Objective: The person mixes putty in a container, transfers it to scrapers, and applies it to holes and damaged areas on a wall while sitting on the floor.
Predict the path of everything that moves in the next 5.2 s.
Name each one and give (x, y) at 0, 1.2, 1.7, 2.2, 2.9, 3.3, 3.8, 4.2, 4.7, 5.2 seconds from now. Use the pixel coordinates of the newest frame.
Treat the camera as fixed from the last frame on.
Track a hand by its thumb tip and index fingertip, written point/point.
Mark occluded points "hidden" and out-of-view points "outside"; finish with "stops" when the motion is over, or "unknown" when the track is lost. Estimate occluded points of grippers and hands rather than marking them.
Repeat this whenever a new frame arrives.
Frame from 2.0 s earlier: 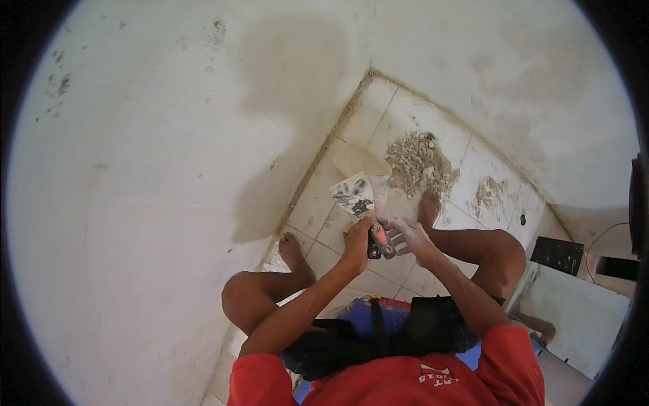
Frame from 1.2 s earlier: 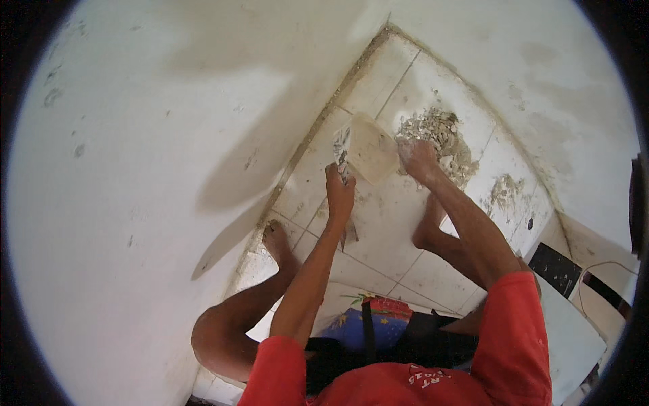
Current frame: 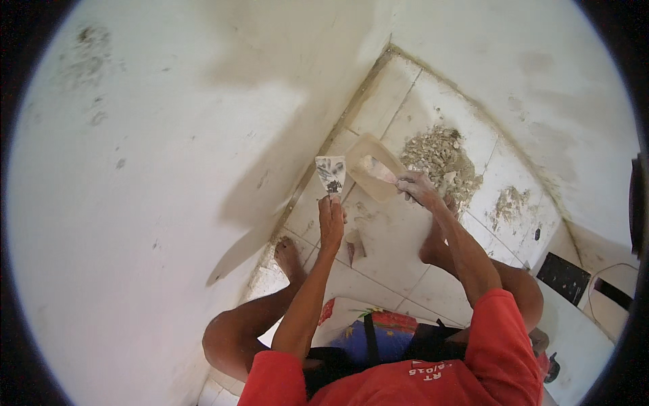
wide scraper with orange and black handle: (334, 188) (378, 339) (365, 365) (337, 323) (335, 347) (329, 329) (327, 320) (270, 311) (307, 245) (316, 280)
narrow putty knife with black handle: (392, 179) (528, 220) (569, 214) (521, 246) (488, 236) (542, 257) (533, 351) (525, 193) (501, 306) hidden
left hand: (338, 199)/(338, 201) (352, 356)/(361, 346) (338, 382)/(352, 363) (303, 341)/(320, 320) (308, 361)/(326, 347) (301, 352)/(315, 323) (311, 347)/(322, 309) (263, 333)/(282, 314) (301, 266)/(305, 251) (309, 290)/(317, 286)
right hand: (399, 186)/(397, 185) (547, 230)/(553, 226) (570, 234)/(574, 220) (536, 267)/(524, 239) (493, 239)/(486, 243) (550, 273)/(565, 266) (550, 352)/(540, 348) (543, 223)/(537, 188) (515, 339)/(498, 279) unknown

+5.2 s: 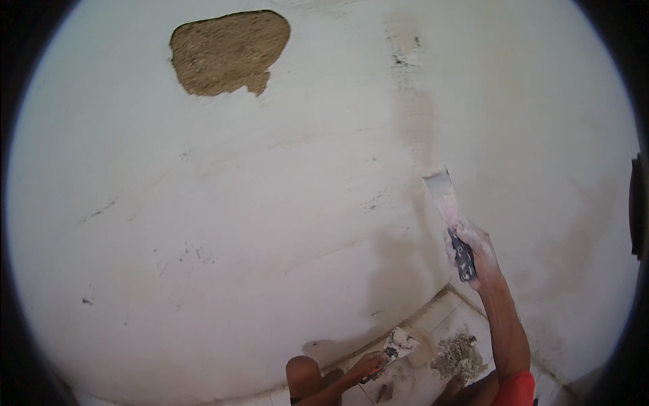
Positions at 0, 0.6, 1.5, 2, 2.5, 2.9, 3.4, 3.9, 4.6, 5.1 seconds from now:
narrow putty knife with black handle: (451, 223) (458, 118) (425, 76) (434, 55) (435, 54) (405, 76) (419, 63) (434, 58) (440, 89) (423, 50)
left hand: (385, 356)/(386, 362) (384, 361)/(385, 364) (383, 363)/(384, 360) (386, 367)/(389, 358) (388, 365)/(388, 358) (383, 367)/(387, 363) (385, 365)/(388, 362) (386, 370)/(389, 358) (380, 366)/(381, 363) (385, 367)/(388, 363)
right hand: (460, 226)/(452, 230) (459, 117)/(454, 126) (422, 71)/(424, 80) (431, 49)/(433, 58) (429, 49)/(428, 44) (402, 72)/(405, 84) (415, 58)/(416, 68) (427, 52)/(432, 62) (436, 86)/(431, 78) (440, 65)/(426, 46)

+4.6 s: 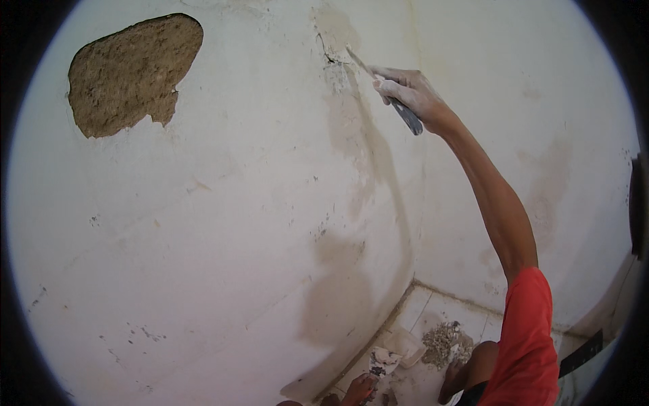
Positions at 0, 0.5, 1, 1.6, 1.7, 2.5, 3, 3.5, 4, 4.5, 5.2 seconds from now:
wide scraper with orange and black handle: (377, 370) (379, 372) (380, 367) (380, 366) (386, 369) (373, 165) (312, 132) (254, 197) (207, 203) (207, 182) (208, 161)
narrow putty knife with black handle: (380, 85) (356, 45) (341, 54) (349, 83) (337, 85) (433, 123) (430, 115) (346, 120) (321, 137) (329, 105) (330, 114)
left hand: (371, 381)/(371, 378) (377, 381)/(378, 375) (378, 386)/(377, 377) (385, 374)/(393, 379) (389, 383)/(398, 391) (376, 161)/(392, 189) (312, 126)/(329, 148) (242, 197)/(261, 222) (190, 199)/(204, 230) (194, 173)/(208, 207) (195, 149)/(210, 181)
right hand: (376, 83)/(368, 75) (376, 60)/(360, 41) (370, 59)/(341, 51) (380, 86)/(356, 74) (369, 92)/(350, 77) (476, 126)/(446, 117) (437, 109)/(429, 125) (345, 132)/(343, 121) (310, 148)/(322, 128) (317, 118)/(328, 95) (317, 129)/(329, 104)

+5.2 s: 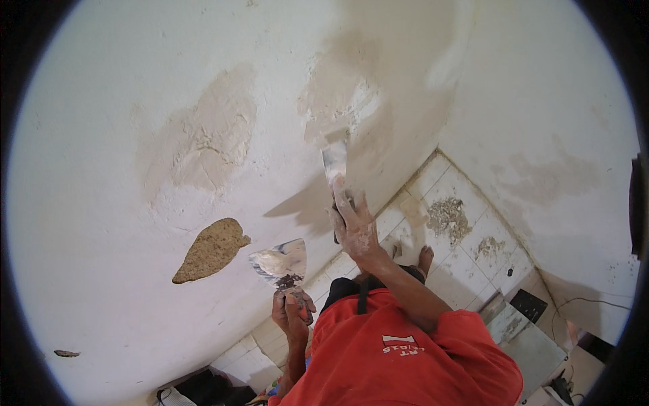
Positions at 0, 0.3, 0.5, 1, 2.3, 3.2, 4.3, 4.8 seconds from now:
wide scraper with orange and black handle: (288, 281) (291, 279) (290, 281) (295, 275) (298, 235) (302, 247) (306, 248) (307, 247)
narrow putty knife with black handle: (338, 186) (327, 181) (341, 185) (335, 174) (401, 177) (348, 149) (371, 89) (393, 80)
left hand: (288, 294)/(296, 294) (291, 292)/(300, 292) (291, 293)/(300, 292) (296, 289)/(304, 289) (303, 254)/(310, 248) (302, 263)/(309, 261) (308, 262)/(315, 261) (309, 261)/(315, 258)
right hand: (329, 210)/(336, 178) (329, 203)/(327, 172) (335, 205)/(334, 175) (341, 204)/(334, 172) (404, 193)/(394, 178) (343, 170)/(350, 140) (380, 85)/(383, 81) (398, 79)/(406, 78)

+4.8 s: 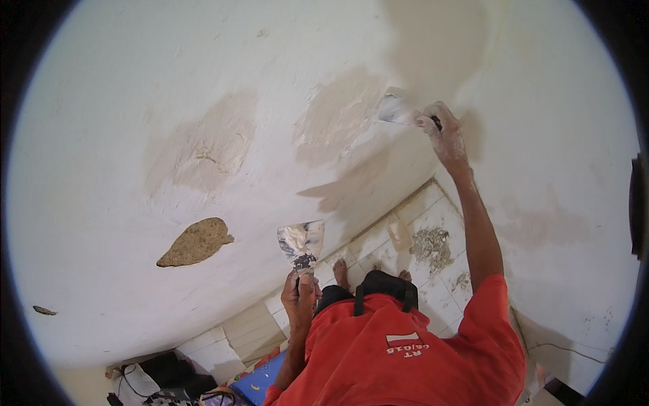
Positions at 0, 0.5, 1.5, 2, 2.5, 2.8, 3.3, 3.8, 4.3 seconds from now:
wide scraper with orange and black handle: (303, 262) (304, 261) (301, 262) (300, 264) (300, 264) (298, 266) (307, 255) (313, 258) (314, 248)
narrow putty knife with black handle: (414, 116) (411, 127) (382, 151) (334, 164) (371, 148) (352, 193) (395, 202) (381, 209) (389, 208)
left hand: (304, 275)/(309, 273) (304, 275)/(311, 275) (302, 276)/(308, 277) (299, 278)/(306, 282) (297, 277)/(305, 280) (297, 280)/(305, 284) (298, 270)/(307, 269) (299, 267)/(312, 268) (303, 261)/(313, 259)
right hand: (419, 116)/(425, 116) (413, 131)/(414, 137) (381, 147)/(374, 145) (330, 160)/(342, 155) (368, 149)/(365, 148) (355, 197)/(355, 178) (402, 212)/(388, 200) (398, 218)/(388, 204) (414, 216)/(394, 200)

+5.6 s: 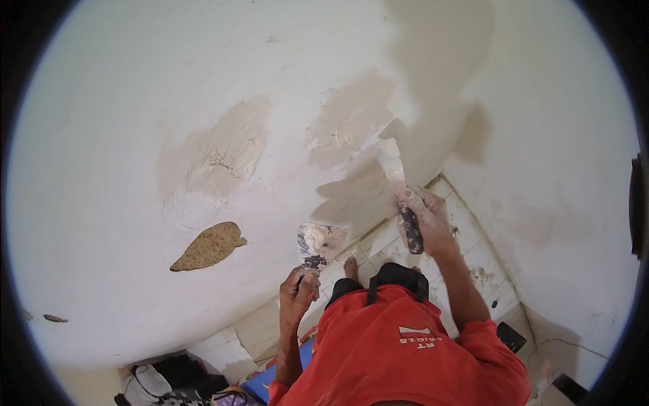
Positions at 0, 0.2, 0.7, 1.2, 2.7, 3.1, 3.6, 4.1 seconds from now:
wide scraper with orange and black handle: (313, 262) (320, 257) (330, 256) (328, 257) (279, 269) stops
narrow putty knife with black handle: (402, 193) (419, 199) (378, 177) (380, 160) (338, 198) (333, 184) (330, 195) (339, 185)
left hand: (309, 275)/(316, 269) (313, 270)/(320, 268) (322, 267)/(328, 270) (321, 270)/(328, 270) (276, 283)/(280, 283) stops
right hand: (405, 193)/(397, 194) (418, 196)/(411, 203) (374, 168)/(378, 179) (369, 144)/(373, 158) (324, 215)/(346, 185) (318, 209)/(342, 176) (317, 218)/(337, 186) (327, 212)/(338, 181)

